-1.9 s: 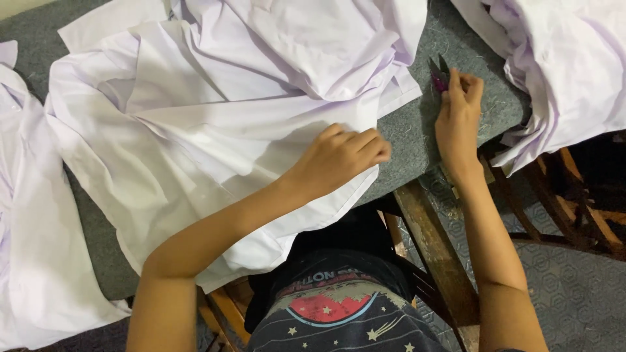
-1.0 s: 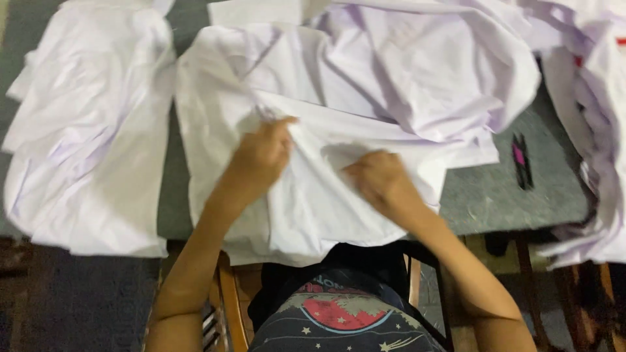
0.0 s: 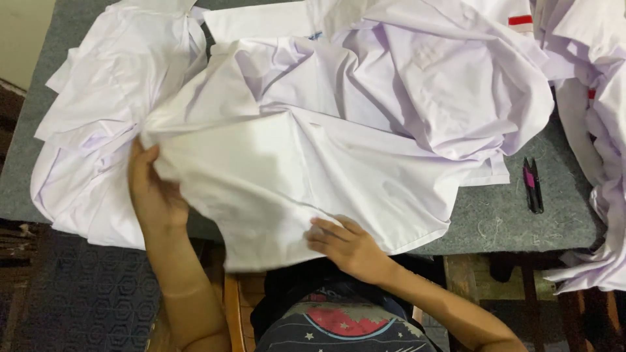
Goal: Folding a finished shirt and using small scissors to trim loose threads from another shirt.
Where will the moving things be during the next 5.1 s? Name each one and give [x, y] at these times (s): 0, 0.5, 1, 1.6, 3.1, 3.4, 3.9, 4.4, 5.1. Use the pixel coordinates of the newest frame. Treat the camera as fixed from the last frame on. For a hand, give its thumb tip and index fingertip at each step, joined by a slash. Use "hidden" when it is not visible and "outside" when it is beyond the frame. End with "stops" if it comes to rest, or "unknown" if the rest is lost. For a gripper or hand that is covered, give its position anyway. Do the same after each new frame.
white school uniform shirt with badge: [347, 137] [395, 149] [399, 137] [379, 158] [350, 162] [354, 164] [366, 155] [354, 181] [356, 183]
left hand: [155, 147]/[153, 125] [246, 173]/[241, 131] [274, 119]/[259, 101] [198, 190]/[178, 190] [224, 19]/[219, 16] [213, 22]/[199, 32] [186, 11]/[179, 19] [185, 128]/[204, 130] [322, 41]/[314, 43]
right hand: [321, 252]/[308, 245] [497, 231]/[494, 235] [525, 239]/[542, 222] [547, 181]/[534, 201] [492, 132]/[514, 77] [487, 146]/[488, 161] outside [506, 219]/[505, 198] [471, 146]/[468, 138]

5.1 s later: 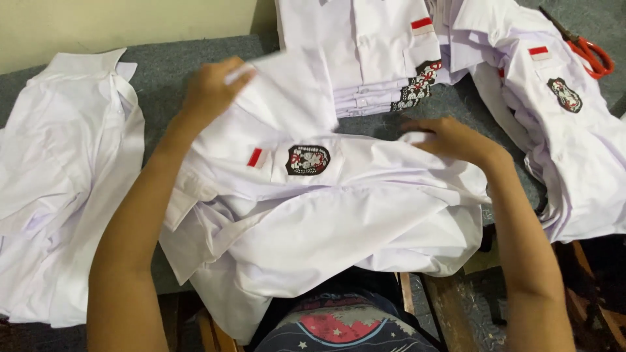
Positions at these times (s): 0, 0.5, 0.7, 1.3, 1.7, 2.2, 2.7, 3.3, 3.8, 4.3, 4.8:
white school uniform shirt with badge: [318, 196] [323, 172] [322, 172] [317, 169] [320, 169] [314, 169] [312, 173] [314, 178] [315, 177] [315, 170] [304, 178]
left hand: [250, 71]/[244, 73] [155, 17]/[157, 25] [167, 32]/[166, 45] [150, 52]/[144, 39] [162, 231]/[183, 222] [193, 276]/[200, 237] [150, 209]/[156, 211] [200, 195]/[187, 208] [197, 192]/[148, 146] [149, 170]/[138, 167] [128, 218]/[113, 220]
right hand: [412, 140]/[409, 132] [467, 106]/[470, 122] [447, 133]/[452, 124] [494, 39]/[494, 38] [428, 187]/[428, 198] [424, 149]/[424, 125] [422, 149]/[425, 140] [473, 194]/[477, 196] [467, 152]/[472, 159] [501, 123]/[501, 134] [488, 206]/[483, 229]

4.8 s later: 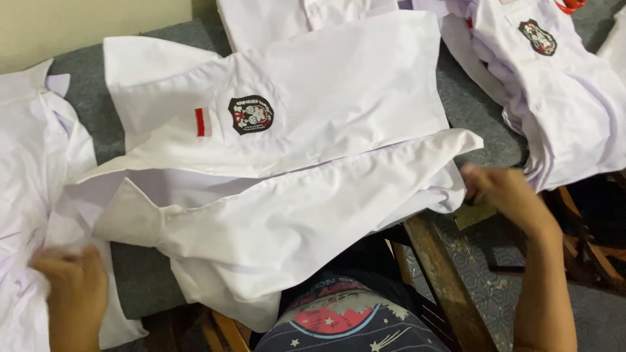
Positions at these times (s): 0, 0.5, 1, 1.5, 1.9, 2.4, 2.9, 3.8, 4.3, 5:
white school uniform shirt with badge: [279, 171] [286, 170] [282, 173] [285, 175] [284, 179] [293, 177] [287, 176] [288, 175] [290, 172] [294, 172]
left hand: [93, 249]/[77, 255] [138, 252]/[152, 256] [173, 265]/[160, 276] [166, 275]/[148, 275] [175, 244]/[123, 213] [148, 204]/[136, 200] [157, 215]/[122, 199] [170, 218]/[161, 218] [169, 205]/[165, 218] [189, 205]/[179, 207]
right hand: [469, 170]/[467, 194] [485, 164]/[479, 151] [484, 176]/[459, 184] [473, 231]/[468, 228] [485, 152]/[486, 139] [460, 153]/[465, 140] [331, 161]/[319, 152] [165, 168]/[165, 164] [207, 197]/[205, 193] [198, 188]/[204, 194]

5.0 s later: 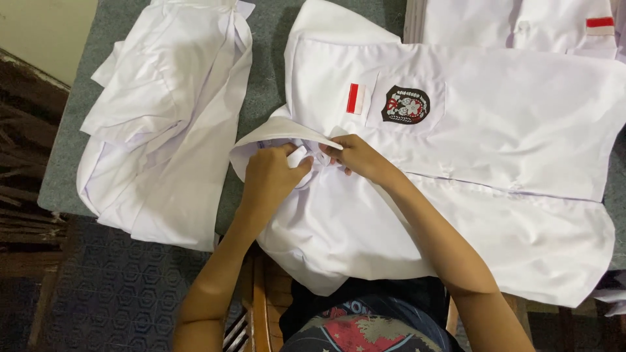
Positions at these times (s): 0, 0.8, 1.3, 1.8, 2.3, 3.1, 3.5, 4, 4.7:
left hand: [312, 159]/[297, 156] [316, 156]/[297, 158] [315, 157]/[296, 163] [312, 154]/[294, 162] [316, 153]/[297, 159] [319, 150]/[302, 157] [270, 141]/[285, 115] [269, 125]/[286, 130] [275, 130]/[294, 138]
right hand: [324, 148]/[321, 155] [326, 151]/[320, 151] [321, 157]/[325, 153] [321, 150]/[315, 146] [321, 148]/[318, 145] [321, 155]/[321, 147] [328, 148]/[326, 140] [331, 147]/[330, 139] [335, 152]/[323, 141]

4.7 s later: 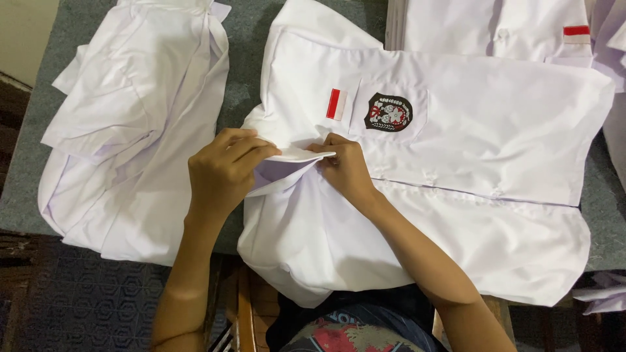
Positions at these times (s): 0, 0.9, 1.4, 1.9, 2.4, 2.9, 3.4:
left hand: [254, 143]/[274, 152] [245, 153]/[269, 159] [302, 161]/[304, 146] [313, 184]/[311, 160] [316, 167]/[309, 162] stops
right hand: [318, 162]/[306, 151] [319, 150]/[307, 146] [318, 155]/[323, 155] [322, 166]/[330, 173] [326, 157]/[323, 159] [322, 156]/[323, 153] [332, 158]/[330, 164]

